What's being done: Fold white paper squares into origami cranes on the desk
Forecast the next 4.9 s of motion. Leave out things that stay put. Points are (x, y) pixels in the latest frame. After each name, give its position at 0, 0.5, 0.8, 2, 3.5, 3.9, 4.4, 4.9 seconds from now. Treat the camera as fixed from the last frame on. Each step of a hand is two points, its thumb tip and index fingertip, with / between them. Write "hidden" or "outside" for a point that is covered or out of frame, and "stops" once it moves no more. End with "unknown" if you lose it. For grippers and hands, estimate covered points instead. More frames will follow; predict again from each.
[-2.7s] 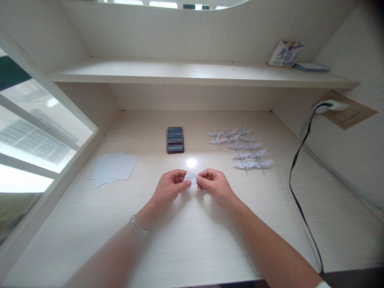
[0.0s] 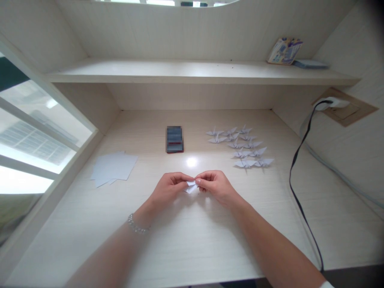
left hand: (191, 184)/(195, 182) (188, 176)/(192, 175) (190, 180)/(191, 177) (189, 178)/(192, 177) (190, 179)/(187, 173) stops
right hand: (196, 182)/(195, 184) (195, 180)/(193, 181) (194, 183)/(192, 185) (194, 182)/(194, 184) (196, 174)/(195, 181) (194, 179)/(196, 187) stops

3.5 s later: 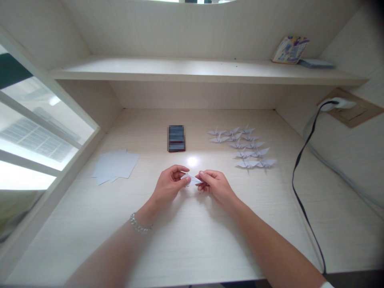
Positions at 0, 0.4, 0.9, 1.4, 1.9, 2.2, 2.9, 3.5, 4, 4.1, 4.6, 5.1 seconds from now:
partly folded white origami paper: (192, 180) (191, 181) (190, 179) (190, 179) (193, 182) (192, 181) (195, 187) (191, 182) (190, 181) (190, 181) (187, 180) (187, 178)
left hand: (192, 179)/(189, 172) (191, 179)/(188, 172) (190, 177)/(186, 171) (189, 178)/(186, 171) (192, 181)/(190, 174) (194, 182)/(191, 175) (197, 186)/(194, 176) (191, 177)/(191, 171) (193, 180)/(191, 175) (194, 181)/(194, 181) (194, 180)/(195, 182) (193, 178)/(193, 179)
right hand: (198, 173)/(197, 181) (196, 178)/(197, 186) (197, 178)/(199, 184) (197, 181)/(199, 187) (196, 180)/(198, 187) (197, 181)/(197, 186) (196, 181)/(196, 186) (198, 180)/(199, 186) (197, 181)/(198, 187) (197, 182)/(197, 187) (199, 178)/(197, 184) (199, 179)/(197, 183)

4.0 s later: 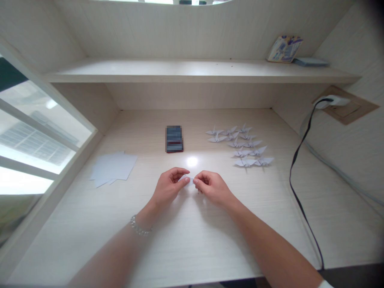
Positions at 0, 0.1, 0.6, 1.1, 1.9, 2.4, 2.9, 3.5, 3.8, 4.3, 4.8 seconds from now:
partly folded white origami paper: (188, 181) (188, 182) (185, 180) (185, 178) (179, 177) (185, 181) (185, 180) (185, 178) (192, 189) (194, 191) (195, 189)
left hand: (190, 180)/(189, 175) (192, 181)/(192, 181) (192, 180)/(193, 183) (190, 178)/(191, 180) (187, 178)/(186, 179) (192, 182)/(192, 184) (193, 181)/(192, 183) (192, 177)/(193, 179) (193, 182)/(195, 187) (190, 186)/(193, 191) (189, 185)/(191, 188)

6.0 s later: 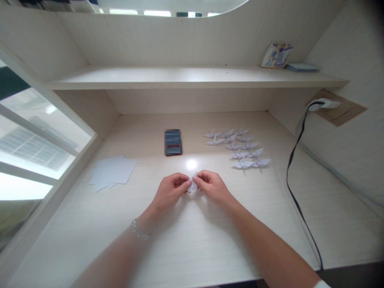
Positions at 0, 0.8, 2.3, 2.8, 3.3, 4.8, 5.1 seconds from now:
partly folded white origami paper: (193, 183) (191, 175) (191, 181) (191, 182) (191, 186) (192, 177) (191, 178)
left hand: (191, 182)/(191, 183) (191, 180)/(195, 178) (191, 180)/(192, 184) (189, 177)/(191, 180) (188, 185)/(189, 180) (186, 182)/(188, 176) (185, 182)/(188, 177)

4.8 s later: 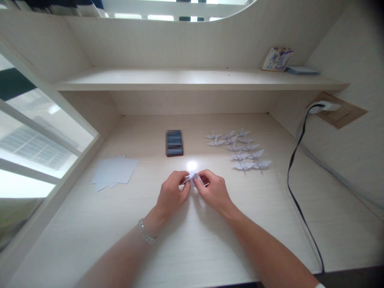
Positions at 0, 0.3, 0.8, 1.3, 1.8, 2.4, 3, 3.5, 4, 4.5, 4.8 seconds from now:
partly folded white origami paper: (193, 178) (192, 178) (192, 177) (192, 179) (183, 180) (187, 187) (187, 183) (187, 179) (188, 177) (184, 167) (182, 168)
left hand: (187, 183)/(189, 177) (187, 183)/(190, 177) (188, 183)/(190, 172) (186, 184)/(191, 171) (189, 181)/(186, 174) (193, 185)/(194, 181) (189, 181)/(189, 178) (191, 178)/(191, 179) (188, 179)/(191, 176) (183, 172)/(189, 166) (182, 169)/(185, 164)
right hand: (198, 179)/(196, 179) (201, 178)/(199, 180) (201, 178)/(198, 175) (198, 182)/(193, 174) (195, 180)/(191, 174) (193, 179)/(192, 179) (193, 178)/(192, 179) (193, 176)/(192, 178) (192, 177)/(187, 175) (187, 165)/(183, 167) (183, 166)/(180, 164)

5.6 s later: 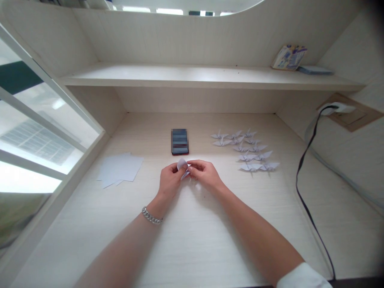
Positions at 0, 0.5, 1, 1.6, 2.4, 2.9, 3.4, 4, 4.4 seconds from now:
left hand: (187, 167)/(189, 167) (187, 168)/(189, 166) (188, 169)/(188, 166) (190, 170)/(188, 164) (190, 170)/(188, 163) (189, 170)/(189, 165) (190, 170)/(190, 168) (190, 174)/(193, 174) (190, 175)/(192, 176)

